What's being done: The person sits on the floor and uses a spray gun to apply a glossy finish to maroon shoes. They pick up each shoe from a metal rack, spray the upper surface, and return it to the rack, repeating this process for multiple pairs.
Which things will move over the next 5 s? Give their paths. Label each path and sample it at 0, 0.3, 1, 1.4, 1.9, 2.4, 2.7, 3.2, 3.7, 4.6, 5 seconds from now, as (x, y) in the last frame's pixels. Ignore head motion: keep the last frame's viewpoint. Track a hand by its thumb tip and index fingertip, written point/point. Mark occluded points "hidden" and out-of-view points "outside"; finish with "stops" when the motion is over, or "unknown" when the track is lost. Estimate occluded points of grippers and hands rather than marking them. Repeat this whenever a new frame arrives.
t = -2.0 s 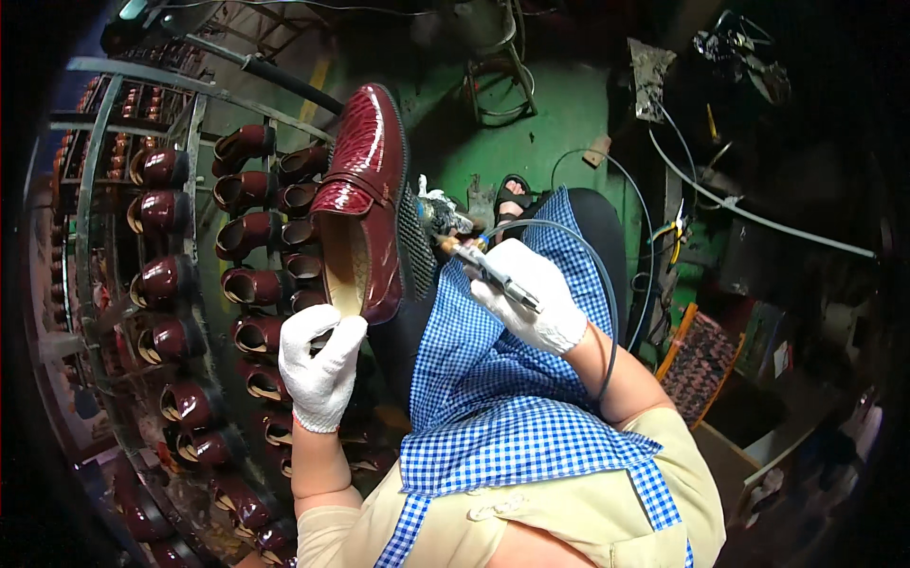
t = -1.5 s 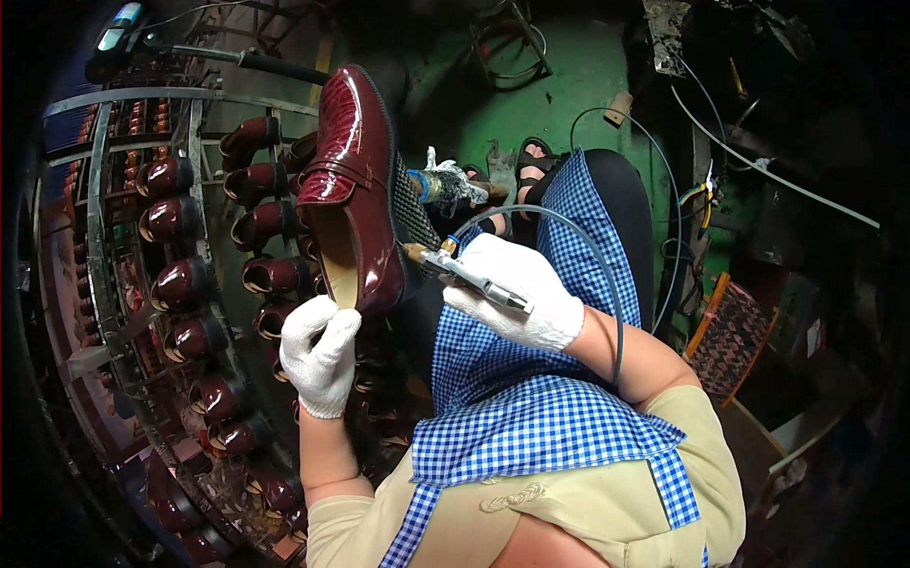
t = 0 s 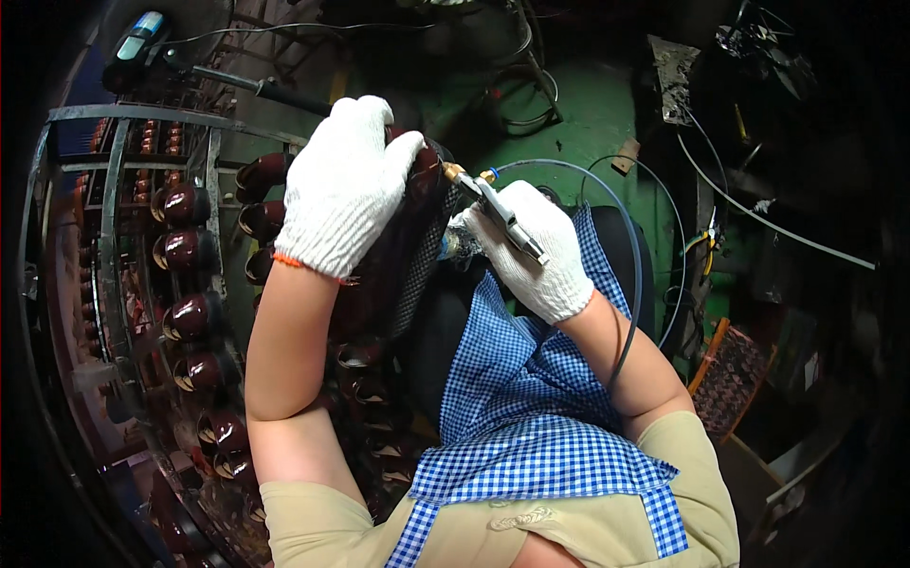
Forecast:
metal spray gun: (496, 213) (467, 243) (481, 321) (531, 345) (578, 340) (508, 205) (479, 226) (471, 294) (478, 345) (494, 176) (477, 152)
glossy maroon loafer: (387, 241) (376, 247) (365, 255) (378, 281) (392, 269) (398, 250) (383, 254) (385, 252) (386, 251) (330, 500) (365, 549)
mesh-topped swivel shoe stand: (424, 253) (423, 258) (423, 230) (434, 242) (439, 215) (424, 276) (432, 285) (429, 270) (429, 258) (375, 263) (375, 263)
left hand: (414, 139)/(385, 124) (387, 132)/(354, 124) (353, 353)/(346, 322) (401, 359)/(423, 336) (448, 317)/(477, 258) (438, 160)/(397, 146) (406, 141)/(361, 141) (405, 136)/(352, 137) (404, 135)/(353, 134) (397, 521)/(380, 516) (396, 538)/(397, 542)
right hand: (469, 226)/(478, 212) (443, 254)/(450, 237) (461, 338)/(464, 320) (514, 363)/(519, 352) (553, 353)/(562, 335) (482, 218)/(493, 210) (456, 242)/(461, 227) (455, 306)/(449, 277) (462, 353)/(470, 331) (470, 188)/(479, 155) (454, 170)/(463, 128)

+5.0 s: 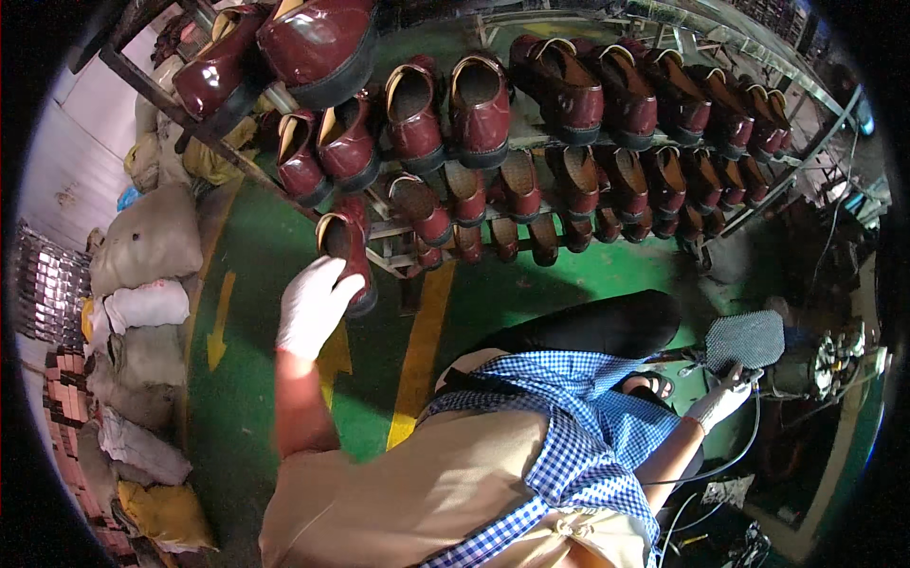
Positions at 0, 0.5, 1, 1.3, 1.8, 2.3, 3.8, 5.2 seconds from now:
metal spray gun: (742, 376) (742, 382) (742, 391) (740, 386) (735, 374) (722, 367) (693, 423) (733, 447)
glossy maroon loafer: (348, 248) (375, 206) (362, 210) (362, 210) (362, 210) hidden hidden hidden
glossy maroon loafer: (300, 159) (300, 159) (300, 159) (296, 151) (273, 192) (682, 267) (754, 342) (765, 397)
mesh-topped swivel shoe stand: (744, 341) (744, 341) (744, 341) (744, 341) (744, 341) (744, 341) (731, 369) hidden
left hand: (358, 282)/(342, 278) (390, 233)/(381, 234) (370, 239)/(365, 215) (307, 171)/(291, 158) (282, 210)/(272, 205) (569, 319)/(581, 285) (675, 334)/(707, 340) (776, 396)/(794, 384)
right hand: (739, 362)/(755, 365) (742, 373)/(760, 377) (742, 379)/(761, 381) (739, 373)/(757, 376) (731, 367)/(752, 369) (713, 355)/(719, 357) (689, 414)/(698, 407) (735, 434)/(735, 436)

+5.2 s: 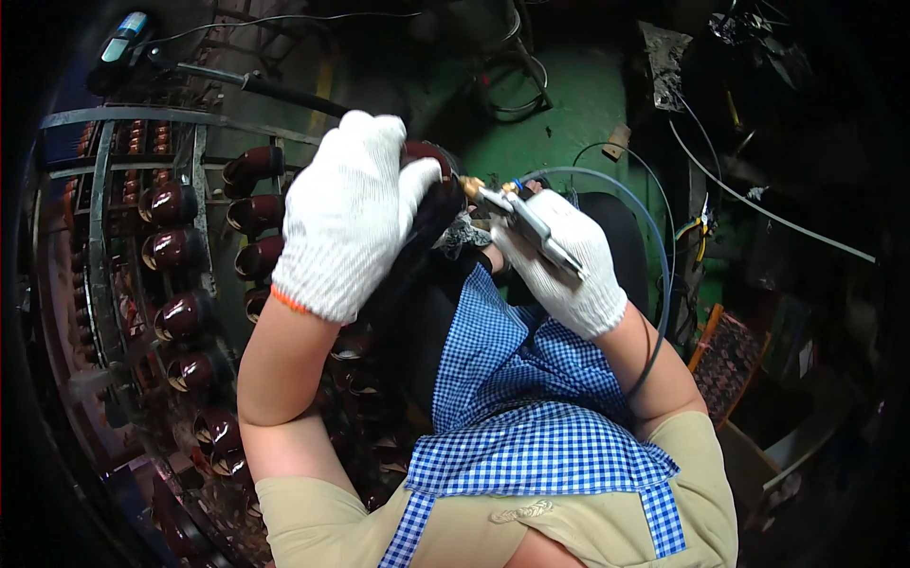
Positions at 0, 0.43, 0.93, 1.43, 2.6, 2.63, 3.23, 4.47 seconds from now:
metal spray gun: (523, 224) (459, 224) (466, 285) (500, 315) (541, 209) (534, 202) (458, 216) (511, 236)
glossy maroon loafer: (419, 206) (366, 245) (366, 237) (361, 257) (414, 193) (409, 189) (361, 241) (338, 258)
mesh-topped swivel shoe stand: hidden (415, 251) (420, 231) (411, 225) hidden hidden (413, 275) (390, 224)
left hand: (420, 169)/(393, 135) (359, 130)/(321, 125) (321, 329)/(302, 291) (378, 363)/(388, 329) (453, 184)/(417, 151) (450, 174)/(411, 145) (385, 118)/(333, 128) (341, 326)/(321, 300)
right hand: (494, 237)/(503, 225) (436, 243)/(440, 222) (449, 297)/(452, 283) (483, 331)/(490, 318) (521, 234)/(527, 219) (512, 223)/(520, 210) (434, 230)/(446, 220) (492, 256)/(499, 231)

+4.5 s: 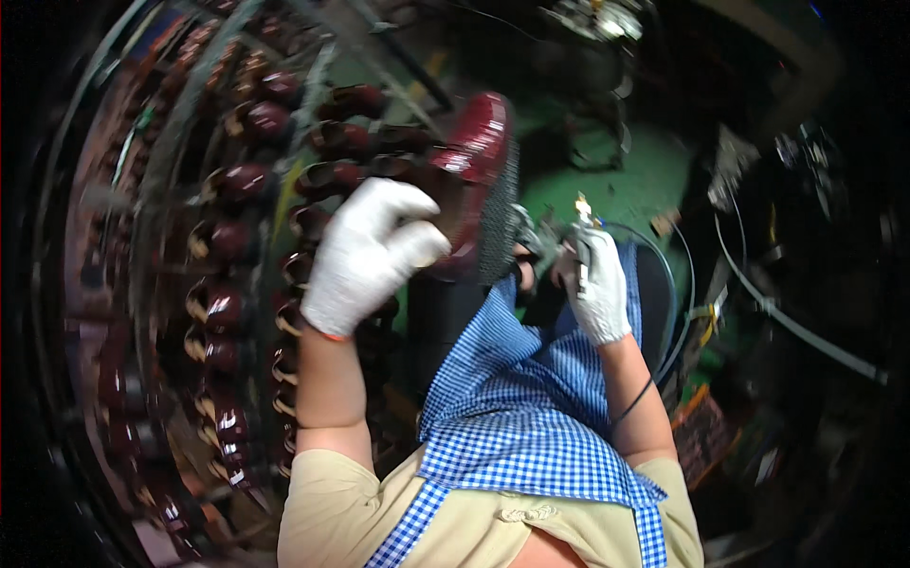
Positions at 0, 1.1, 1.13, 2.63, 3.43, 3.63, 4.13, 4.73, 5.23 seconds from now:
metal spray gun: (583, 244) (556, 163) (555, 162) (537, 210) (563, 261) (583, 284) (563, 287) (563, 308) (594, 313)
glossy maroon loafer: (466, 182) (239, 484) (238, 482) hidden hidden hidden hidden hidden hidden
glossy maroon loafer: hidden (241, 445) (241, 445) (459, 184) (474, 183) (475, 187) (471, 192) (481, 187) (502, 182)
mesh-topped swivel shoe stand: (499, 213) (499, 213) (499, 213) (499, 213) (499, 213) (499, 213) (507, 220) (513, 226) (529, 204)
left hand: (437, 239)/(429, 209) (253, 492)/(253, 493) (252, 489)/(251, 490) (459, 256)/(444, 243) (435, 294)/(463, 281) (445, 296)/(469, 284) (432, 295)/(459, 288) (445, 286)/(477, 272) (486, 265)/(542, 233)
right hand: (561, 254)/(575, 237) (539, 161)/(552, 131) (539, 162)/(552, 132) (511, 221)/(530, 192) (546, 263)/(554, 250) (565, 294)/(570, 283) (540, 295)/(551, 288) (540, 316)/(547, 306) (568, 316)/(582, 312)

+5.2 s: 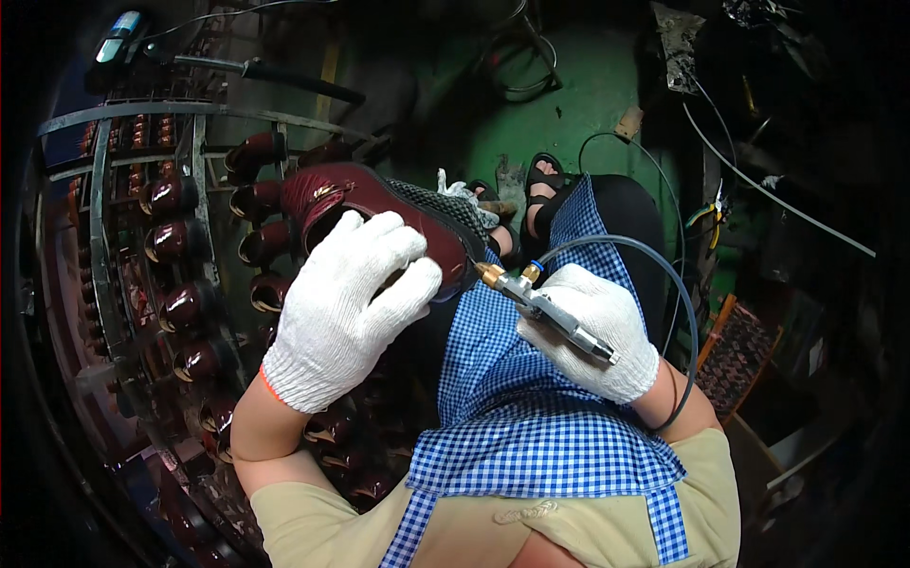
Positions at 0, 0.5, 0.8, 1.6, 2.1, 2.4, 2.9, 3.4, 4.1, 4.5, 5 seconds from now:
metal spray gun: (547, 312) (507, 180) (474, 181) (464, 280) (523, 318) (555, 326) (587, 266) (500, 157) (474, 214) (466, 268) (487, 311)
glossy maroon loafer: (373, 220) (401, 183) (361, 229) (359, 228) (365, 244) (370, 242) (384, 225) (392, 210) (377, 222) stops
mesh-topped swivel shoe stand: (434, 206) (420, 220) (413, 228) (416, 188) (412, 203) (409, 195) (448, 173) (412, 267) (426, 254) (422, 247) (425, 241)
left hand: (402, 313)/(432, 269) (407, 144)/(380, 110) (371, 124)/(339, 99) (347, 346)/(335, 310) (395, 348)/(414, 312) (413, 335)/(439, 281) (468, 251)/(451, 179) (423, 115)/(373, 112) (380, 98)/(329, 102) (375, 96)/(316, 101) (363, 96)/(310, 106)
right hand: (516, 329)/(532, 317) (475, 196)/(484, 181) (442, 200)/(447, 182) (441, 296)/(450, 281) (504, 338)/(510, 324) (536, 348)/(542, 330) (557, 281)/(568, 270) (472, 169)/(486, 165) (447, 229)/(456, 214) (444, 281)/(446, 258) (465, 323)/(472, 303)

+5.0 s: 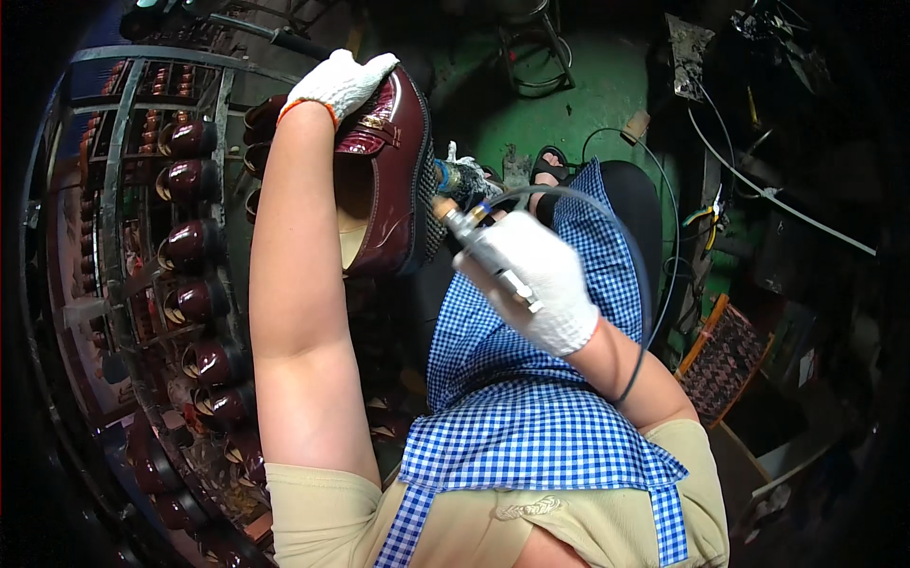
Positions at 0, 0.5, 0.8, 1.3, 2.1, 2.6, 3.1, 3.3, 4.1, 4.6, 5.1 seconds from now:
metal spray gun: (488, 256) (493, 178) (512, 160) (490, 101) (486, 98) (488, 90) (503, 79) (507, 92) (502, 120) (384, 234) (451, 115)
glossy maroon loafer: (384, 173) (361, 160) (332, 234) (302, 507) (288, 510) (275, 482) stops
glossy maroon loafer: hidden hidden (212, 526) (212, 526) (209, 510) hidden hidden hidden (423, 348) (350, 365) (365, 332)
mesh-topped swivel shoe stand: (431, 206) (392, 153) stops
left hand: (394, 58)/(341, 66) (377, 264)/(365, 238) (378, 307)/(363, 288) (381, 555)/(351, 564) (322, 528)/(316, 532) (396, 411)/(396, 409) (484, 347)/(478, 349) (449, 317)/(442, 330) (429, 368)/(436, 358) (384, 366)/(408, 340) (425, 358)/(339, 342)
right hand: (464, 266)/(474, 245) (487, 189)/(488, 180) (497, 163)/(499, 161) (463, 109)/(478, 73) (466, 105)/(476, 70) (462, 99)/(478, 67) (481, 98)/(494, 55) (482, 116)/(494, 73) (475, 139)/(490, 114) (366, 295)/(370, 203) (417, 144)/(421, 117)

